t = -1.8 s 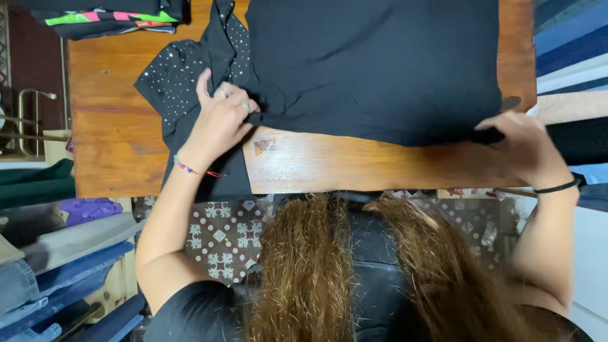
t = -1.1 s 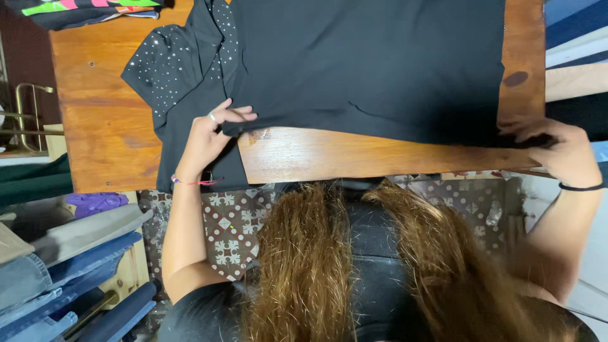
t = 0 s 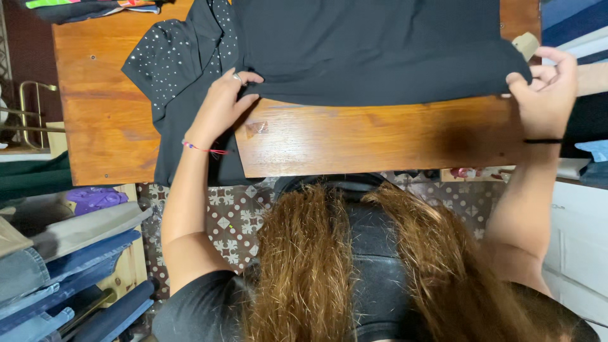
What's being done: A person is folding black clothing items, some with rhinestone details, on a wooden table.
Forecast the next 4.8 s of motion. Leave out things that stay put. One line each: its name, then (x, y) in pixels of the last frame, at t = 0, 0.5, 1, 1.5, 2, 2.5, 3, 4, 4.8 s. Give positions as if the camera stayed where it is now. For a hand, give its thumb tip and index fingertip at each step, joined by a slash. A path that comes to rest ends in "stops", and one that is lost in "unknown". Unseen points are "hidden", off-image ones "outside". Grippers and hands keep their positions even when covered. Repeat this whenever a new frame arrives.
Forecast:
black sleeveless top with star studs: (371, 49) (368, 84) (370, 93) (385, 94) (379, 93) (377, 113) (351, 110) (367, 111) (384, 121)
left hand: (256, 101)/(261, 88) (239, 144)/(244, 131) (354, 136)/(350, 130) (328, 34)/(316, 1) (291, 52)/(280, 29) (248, 107)/(256, 101) (393, 117)/(402, 108) (375, 134)/(376, 104) (363, 141)/(360, 122)
right hand: (513, 78)/(540, 56) (496, 143)/(511, 122) (430, 132)/(433, 119) (474, 2)/outside outside/(505, 14) (505, 116)/(513, 102) (435, 112)/(438, 96) (423, 130)/(426, 98) (402, 145)/(401, 105)

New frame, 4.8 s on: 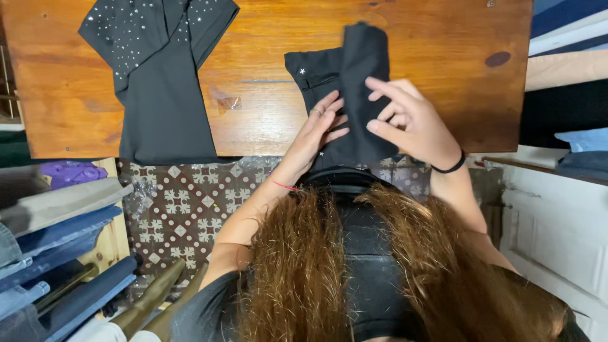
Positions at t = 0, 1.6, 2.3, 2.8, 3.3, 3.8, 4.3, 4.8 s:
black sleeveless top with star studs: (350, 95) outside outside hidden hidden hidden hidden hidden
black T-shirt with rhinestone sleeves: (161, 71) (120, 54) (142, 83) (175, 96) (173, 21) (237, 41) (230, 37) (224, 59)
left hand: (337, 119)/(337, 100) (210, 103)/(184, 82) (179, 81)/(164, 34) (123, 36)/(111, 20) (30, 42)/(48, 40) (246, 77)/(255, 29) (159, 90)/(168, 86) (126, 111)/(121, 94)
right hand: (376, 125)/(377, 81) outside (213, 120)/(205, 111) (357, 111)/(357, 96) unknown

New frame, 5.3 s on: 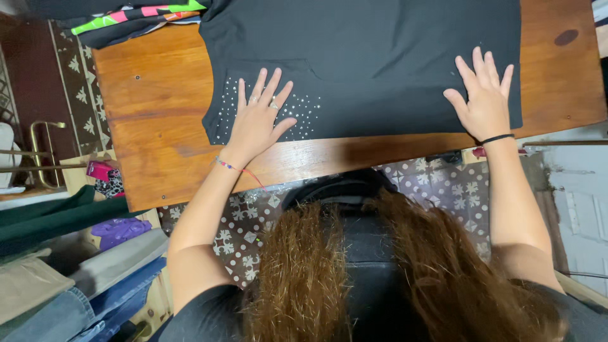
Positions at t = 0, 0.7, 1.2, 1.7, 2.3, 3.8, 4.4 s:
black T-shirt with rhinestone sleeves: (366, 68) (366, 84) (368, 91) (366, 70) (355, 85) (372, 89) (379, 89)
left hand: (297, 125)/(293, 88) (330, 17)/outside (272, 22)/(270, 1) unknown
right hand: (448, 95)/(458, 64) (347, 19)/outside (412, 19)/(422, 4) (524, 6)/outside (486, 71)/(496, 58) (450, 97)/(468, 57) (432, 97)/(451, 62)

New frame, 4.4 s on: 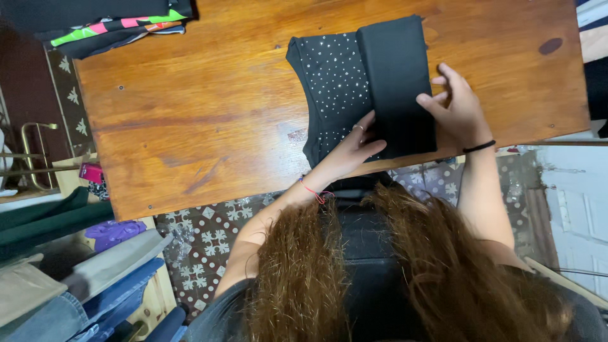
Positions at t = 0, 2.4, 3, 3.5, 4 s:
black T-shirt with rhinestone sleeves: (366, 92) outside outside outside outside
left hand: (388, 147)/(379, 114) (277, 122)/(296, 89) (386, 107)/(359, 71) outside outside
right hand: (417, 101)/(436, 65) (515, 68)/(470, 47) (448, 104)/(443, 58) (433, 108)/(428, 82) (471, 18)/outside

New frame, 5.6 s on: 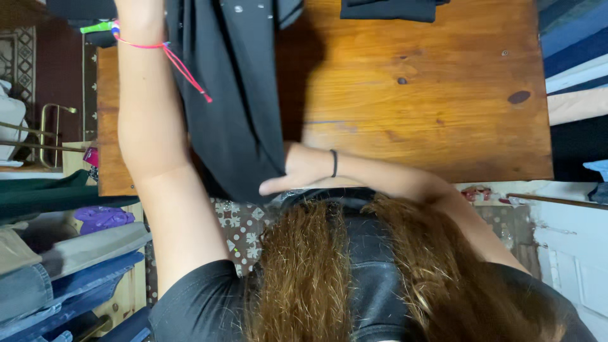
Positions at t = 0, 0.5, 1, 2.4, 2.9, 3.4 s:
black sleeveless top with star studs: (391, 3) (391, 3) hidden (389, 44) (291, 71) (227, 88)
black T-shirt with rhinestone sleeves: (233, 90) (219, 50) stops
right hand: (266, 193)/(268, 180) (294, 192)/(288, 182) (433, 63)/(402, 55) outside/(566, 59) (318, 146)/(310, 110) (346, 178)/(334, 173)

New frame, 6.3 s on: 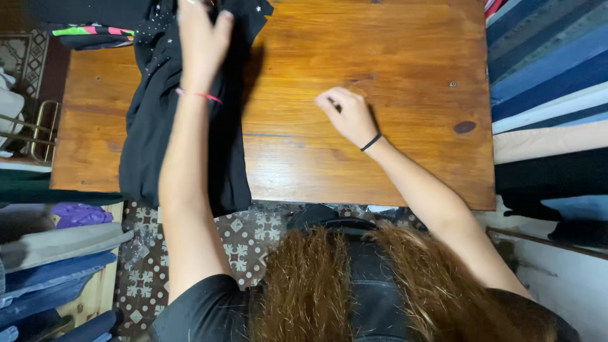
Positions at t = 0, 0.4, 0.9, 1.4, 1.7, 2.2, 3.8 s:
black top with star studs: hidden (210, 104) (210, 104) (210, 104) (210, 104) (222, 109) (362, 46)
right hand: (317, 106)/(313, 108) (341, 96)/(363, 64) (394, 54)/(384, 43) (371, 61)/(371, 41) (353, 73)/(339, 53) (300, 118)/(299, 97) (551, 74)/(541, 61)

